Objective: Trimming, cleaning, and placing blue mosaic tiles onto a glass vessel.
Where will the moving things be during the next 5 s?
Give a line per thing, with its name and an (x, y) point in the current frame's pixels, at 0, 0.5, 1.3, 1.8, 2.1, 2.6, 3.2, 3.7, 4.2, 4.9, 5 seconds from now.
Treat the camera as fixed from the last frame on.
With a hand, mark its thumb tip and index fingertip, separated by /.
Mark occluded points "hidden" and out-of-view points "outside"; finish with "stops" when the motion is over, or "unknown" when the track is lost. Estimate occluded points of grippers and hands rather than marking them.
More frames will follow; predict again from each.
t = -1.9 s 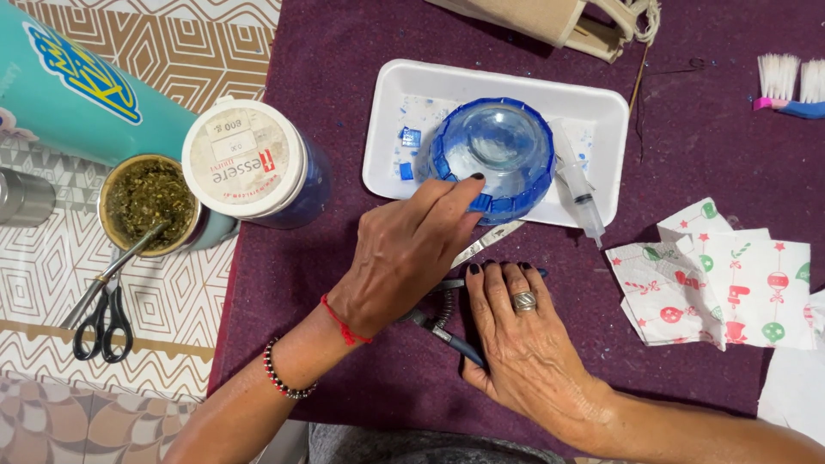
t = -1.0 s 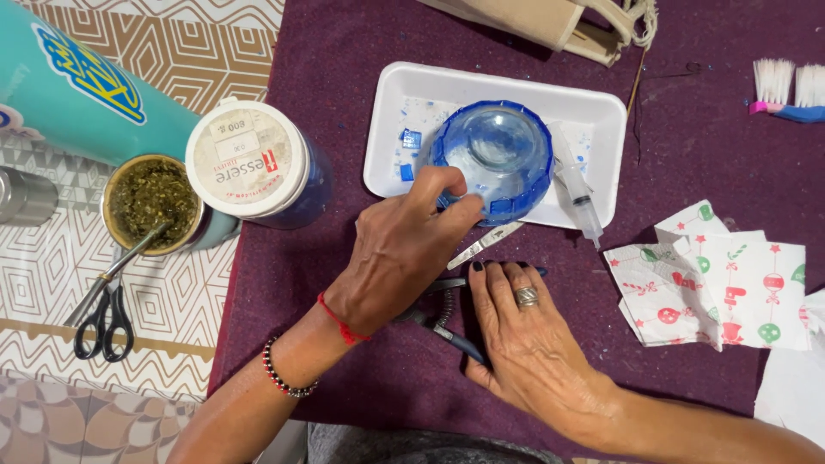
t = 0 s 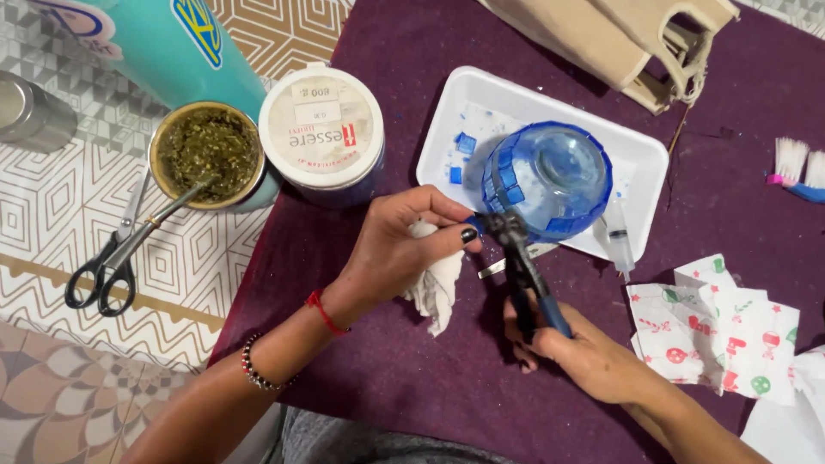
right hand: (528, 339)/(510, 330) (527, 358)/(493, 326) (528, 349)/(513, 337) (530, 352)/(496, 331) (533, 364)/(487, 327) (529, 358)/(489, 329) (524, 356)/(500, 338) (528, 345)/(514, 332) (529, 359)/(488, 329) stops

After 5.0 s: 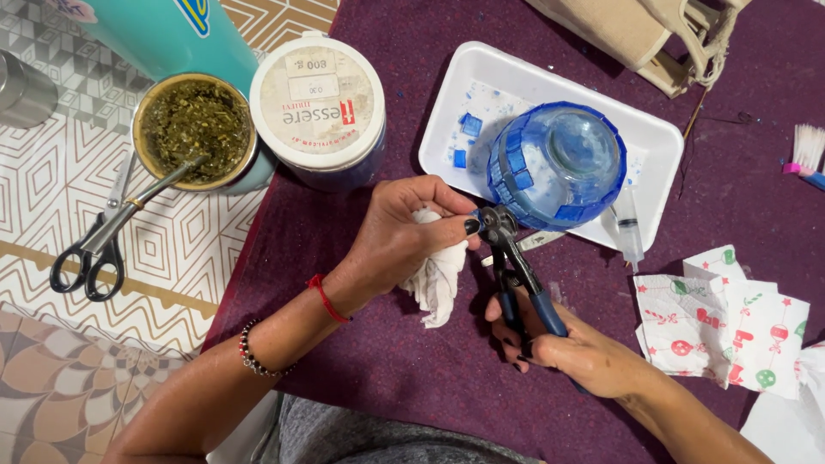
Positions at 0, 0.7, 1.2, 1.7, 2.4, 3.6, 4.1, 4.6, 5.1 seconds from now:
blue-handled wheeled tile nippers: (516, 271) (518, 265) (527, 261) (533, 261) (527, 260) (518, 273) (516, 271) (517, 271) (531, 262)
small blue mosaic tile: (477, 218) (479, 216) (471, 206) (469, 194) (473, 196) (484, 217) (482, 218) (483, 217) (471, 198)
crumpled white tissue: (437, 273) (439, 271) (441, 265) (442, 257) (437, 258) (443, 270) (444, 272) (444, 272) (446, 263)
left hand: (479, 222)/(476, 218) (475, 220)/(474, 215) (476, 212)/(481, 199) (469, 202)/(468, 196) (468, 200)/(472, 187) (480, 225)/(475, 217) (479, 223)/(477, 220) (479, 222)/(479, 216) (468, 198)/(482, 168)
right hand: (531, 357)/(488, 321) (522, 339)/(504, 326) (538, 342)/(507, 316) (540, 340)/(511, 312) (533, 342)/(506, 314) (521, 349)/(495, 324) (521, 354)/(485, 321) (522, 352)/(489, 322) (528, 342)/(502, 313)

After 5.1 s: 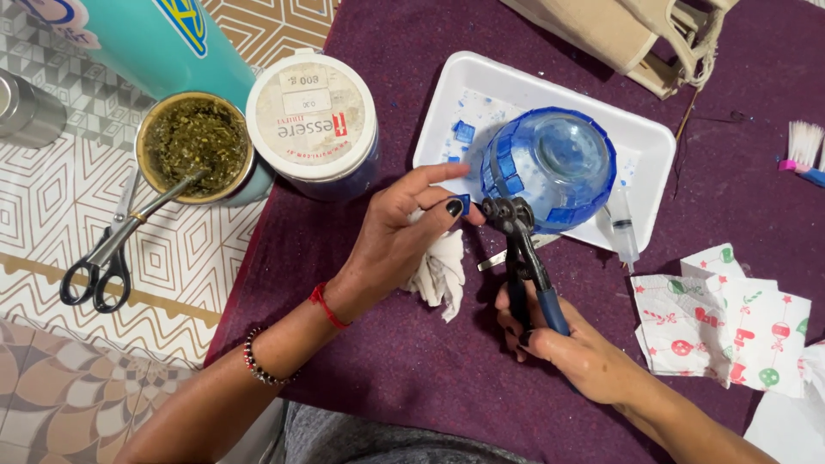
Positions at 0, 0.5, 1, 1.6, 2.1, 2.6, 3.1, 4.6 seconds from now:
blue-handled wheeled tile nippers: (525, 264) (525, 264) (510, 274) stops
small blue mosaic tile: (462, 204) (455, 202) (467, 216) stops
crumpled white tissue: (440, 268) (439, 276) (447, 293) stops
left hand: (458, 203)/(472, 174) (449, 214)/(451, 201) (467, 223)/(457, 218) (467, 224)/(456, 218) (465, 222)/(457, 220) (468, 222)/(459, 224) (471, 224)/(461, 224) (466, 223)/(458, 217)
right hand: (524, 343)/(498, 316) (524, 345)/(498, 318) (516, 359)/(489, 330) (515, 351)/(493, 331) (520, 350)/(508, 335) (524, 354)/(481, 321) (520, 358)/(480, 324) (527, 354)/(488, 326)

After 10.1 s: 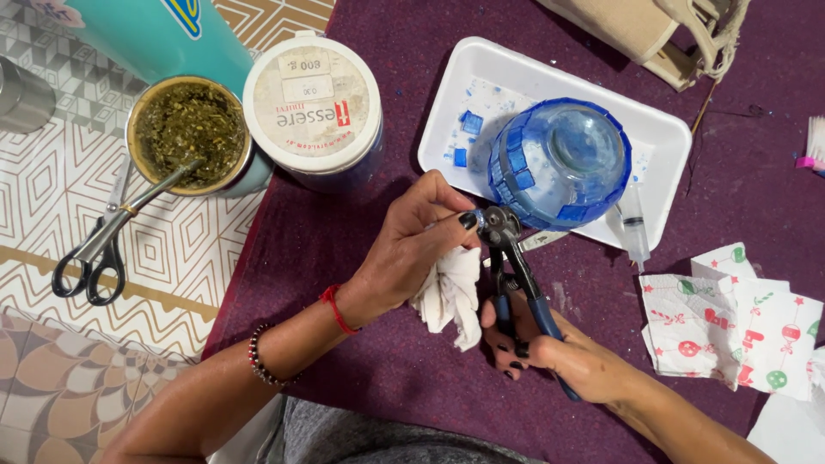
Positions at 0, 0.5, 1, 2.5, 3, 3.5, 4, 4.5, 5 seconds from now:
blue-handled wheeled tile nippers: (513, 273) (514, 274) (511, 273) (514, 273) (513, 273) (533, 266) stops
small blue mosaic tile: (476, 217) (477, 217) (475, 216) (477, 218) (474, 217) (460, 190) (455, 188) (456, 189) (474, 204)
crumpled white tissue: (450, 293) (450, 293) (449, 292) (449, 295) (449, 292) (455, 273) (451, 272) (450, 270) (455, 280)
left hand: (473, 224)/(464, 217) (475, 225)/(468, 220) (474, 223)/(466, 219) (474, 226)/(471, 220) (473, 225)/(466, 221) (460, 197)/(473, 175) (456, 200)/(488, 223) (456, 195)/(481, 229) (468, 209)/(460, 204)
right hand: (521, 350)/(496, 340) (519, 352)/(486, 333) (517, 355)/(486, 331) (521, 358)/(486, 331) (520, 355)/(488, 331) (538, 351)/(504, 324) (541, 345)/(507, 315) (535, 344)/(503, 314) (534, 347)/(499, 319)

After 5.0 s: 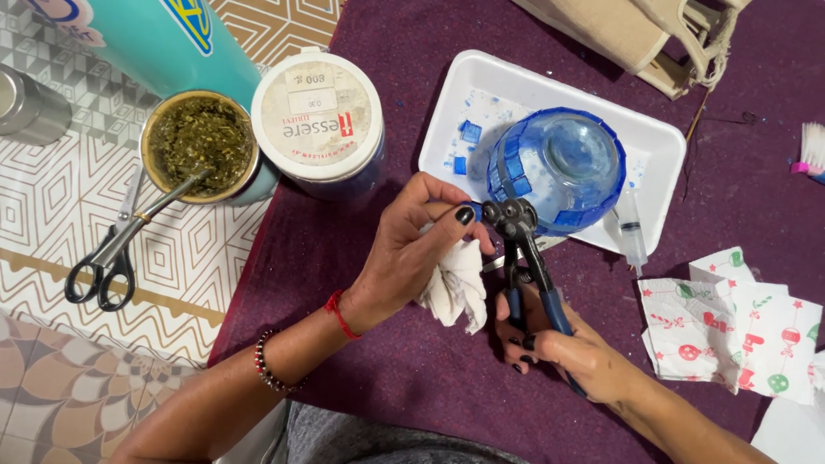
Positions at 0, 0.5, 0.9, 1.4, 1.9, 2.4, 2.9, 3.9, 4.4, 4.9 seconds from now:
blue-handled wheeled tile nippers: (528, 266) (521, 275) (517, 277) (515, 277) stops
small blue mosaic tile: (473, 210) (478, 223) stops
crumpled white tissue: (455, 284) (455, 296) stops
left hand: (467, 215)/(460, 210) (474, 226)/(465, 221) (472, 226)/(463, 224) (467, 229)/(463, 229) (472, 231)/(465, 231) (476, 229)/(464, 233) (476, 230)/(465, 234) (469, 228)/(462, 227) stops
right hand: (534, 350)/(499, 323) (524, 355)/(496, 333) (522, 360)/(495, 338) (520, 357)/(496, 341) (523, 360)/(489, 338) (515, 357)/(498, 347) (523, 364)/(497, 346) (519, 353)/(487, 337) (505, 344)/(503, 349) (517, 354)/(490, 338)

